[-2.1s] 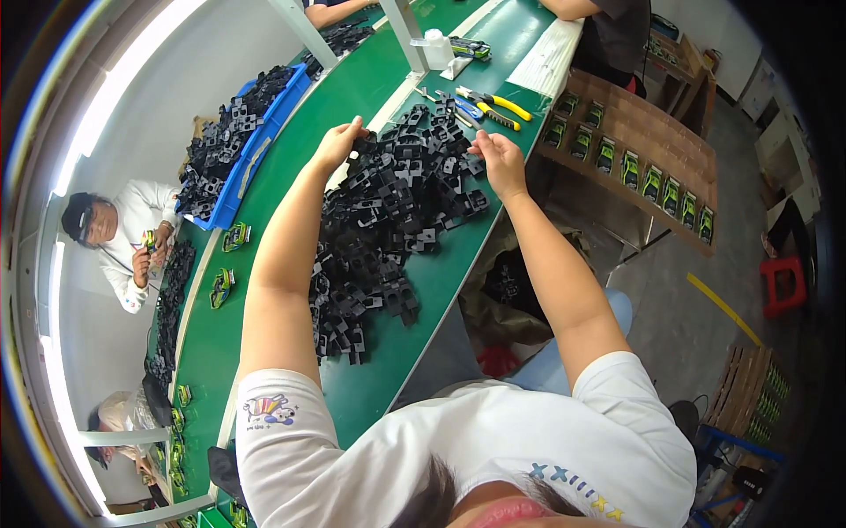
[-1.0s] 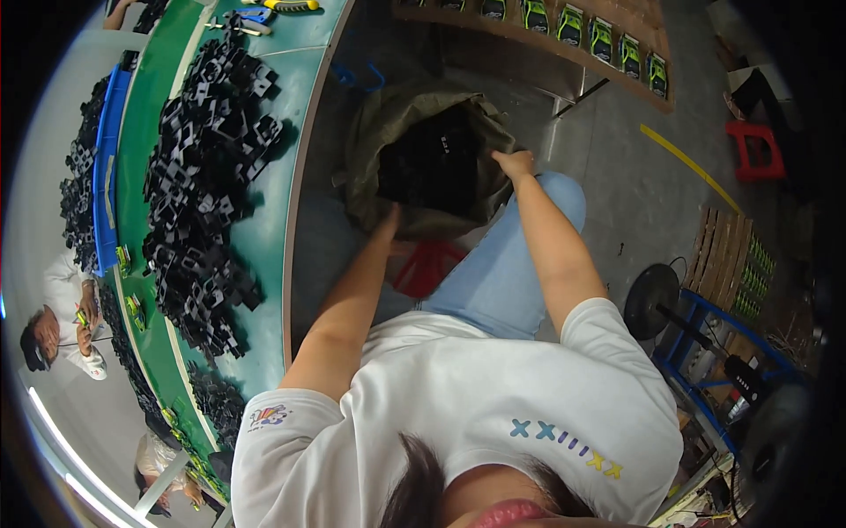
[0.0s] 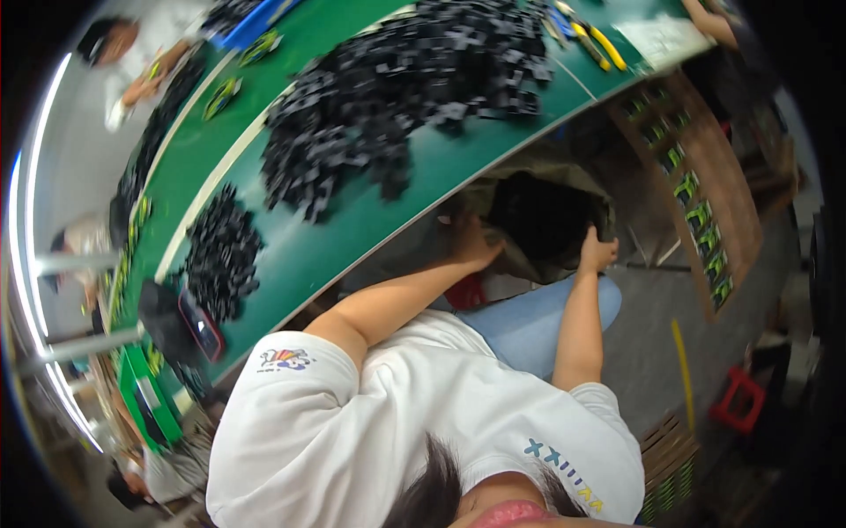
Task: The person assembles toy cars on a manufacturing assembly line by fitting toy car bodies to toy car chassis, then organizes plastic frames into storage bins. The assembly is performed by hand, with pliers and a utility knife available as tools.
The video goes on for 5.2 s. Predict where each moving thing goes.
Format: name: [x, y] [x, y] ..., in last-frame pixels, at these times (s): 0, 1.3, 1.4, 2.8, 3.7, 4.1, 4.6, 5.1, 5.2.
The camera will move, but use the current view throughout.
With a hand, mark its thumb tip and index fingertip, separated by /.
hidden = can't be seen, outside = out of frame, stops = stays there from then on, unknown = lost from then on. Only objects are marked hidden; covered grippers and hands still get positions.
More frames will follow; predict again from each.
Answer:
olive woven sack of black parts: [539, 218] [508, 237] stops
black plastic toy car frame: hidden [162, 242] [158, 239] [257, 276] [259, 277] [260, 279] [264, 279] [269, 271] [271, 272]
left hand: [498, 240]/[475, 212] [157, 258]/[167, 241] [147, 257]/[156, 240] [247, 279]/[256, 258] [240, 277]/[253, 259] [236, 282]/[252, 258] [240, 281]/[251, 260] [242, 276]/[261, 260] [246, 279]/[264, 265]
right hand: [588, 223]/[613, 240] [252, 222]/[244, 195] [252, 215]/[246, 190] [266, 270]/[265, 258] [261, 265]/[274, 254] [264, 275]/[275, 255] [266, 268]/[276, 255] [272, 272]/[276, 254] [276, 274]/[278, 254]

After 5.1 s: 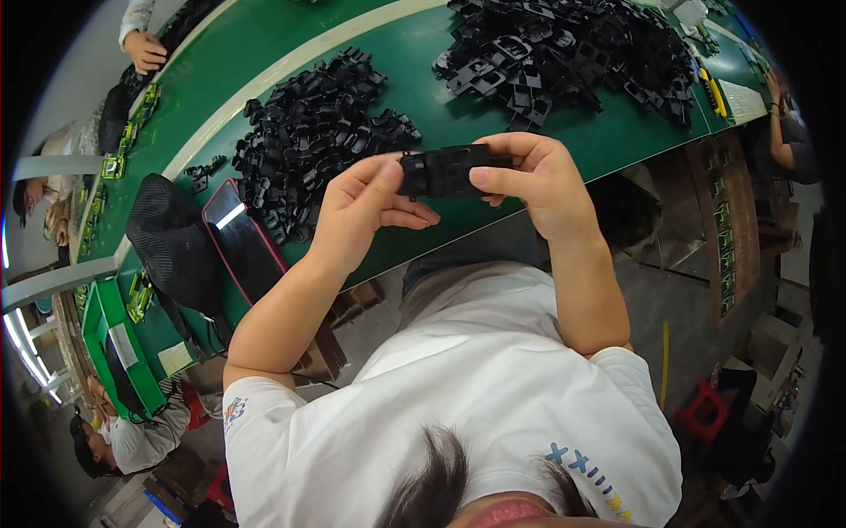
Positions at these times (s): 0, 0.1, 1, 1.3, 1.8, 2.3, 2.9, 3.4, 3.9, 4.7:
black plastic toy car frame: [449, 173] [453, 175] [254, 7] outside hidden hidden hidden hidden hidden hidden
black plastic toy car frame: hidden hidden hidden hidden hidden [560, 75] [453, 128] [314, 70] [349, 80] [438, 122]
small black plastic insert: [449, 173] [453, 175] [254, 7] outside hidden hidden hidden hidden hidden hidden
left hand: [396, 170]/[416, 158] [405, 176]/[422, 165] [215, 30]/[229, 32] [223, 2]/[225, 6] outside [386, 41]/[390, 24] [397, 99]/[417, 89] [262, 79]/[281, 73] [301, 80]/[322, 76] [400, 122]/[401, 111]
right hand: [474, 174]/[468, 153] [480, 178]/[472, 155] [490, 152]/[493, 140] [499, 167]/[506, 163] [497, 156]/[507, 149] [565, 84]/[579, 70] [500, 150]/[504, 118] [383, 205]/[387, 180] [435, 207]/[425, 184] [488, 134]/[502, 124]

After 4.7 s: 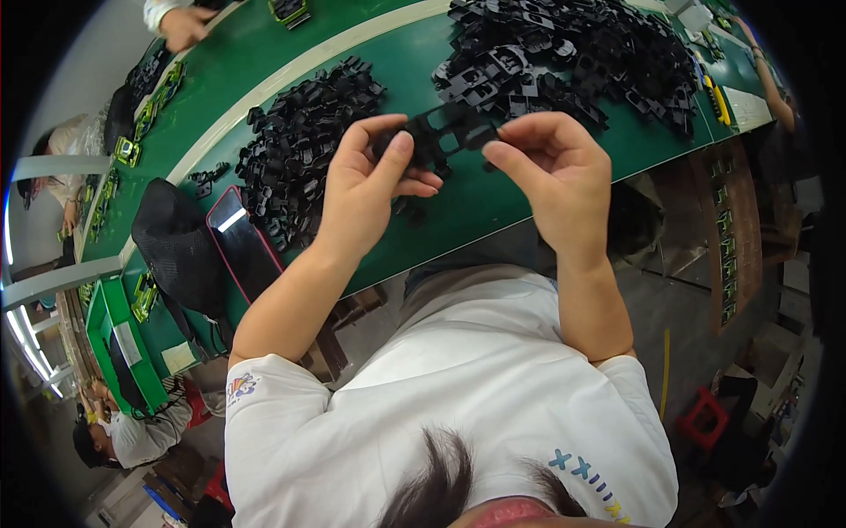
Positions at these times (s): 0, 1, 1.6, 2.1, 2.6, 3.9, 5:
black plastic toy car frame: [439, 135] [449, 152] [459, 173] [458, 176] [473, 174] [221, 6] hidden
small black plastic insert: [481, 137] [462, 155] [463, 172] [462, 176] [473, 174] hidden hidden
left hand: [402, 135]/[404, 122] [428, 165]/[425, 140] [435, 174]/[440, 153] [433, 171]/[440, 154] [429, 163]/[444, 167] [212, 11]/[215, 12] [465, 105]/[473, 106]
right hand: [488, 148]/[502, 138] [477, 159]/[486, 146] [485, 163]/[485, 144] [485, 175]/[483, 147] [496, 169]/[495, 148] [487, 191]/[498, 181] [560, 130]/[570, 120]

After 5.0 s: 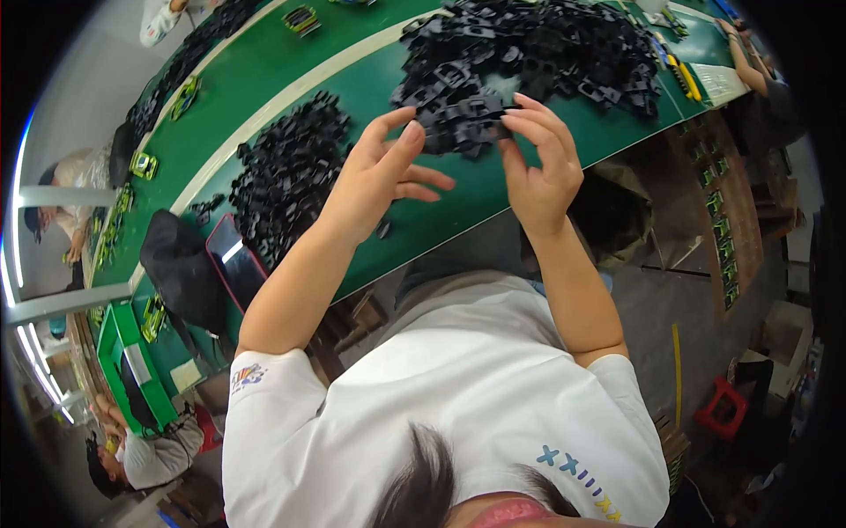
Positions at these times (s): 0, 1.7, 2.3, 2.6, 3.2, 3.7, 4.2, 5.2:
black plastic toy car frame: [463, 129] [406, 171] [426, 177] [428, 181] [429, 187] [426, 184] [408, 181] [404, 175]
small black plastic insert: hidden [420, 164] [432, 176] [434, 180] [433, 186] [432, 184] [415, 182] [410, 176]
left hand: [405, 124]/[419, 124] [398, 168]/[401, 158] [407, 179]/[412, 158] [410, 186]/[417, 166] [413, 192]/[419, 168] [401, 179]/[404, 164] [423, 196]/[410, 180] [415, 191]/[400, 172]
right hand: [503, 133]/[505, 121] [439, 174]/[429, 164] [443, 169]/[451, 155] [443, 168]/[451, 160] [439, 182]/[446, 167] [447, 160]/[445, 161] [435, 172]/[437, 171] [437, 174]/[442, 164]

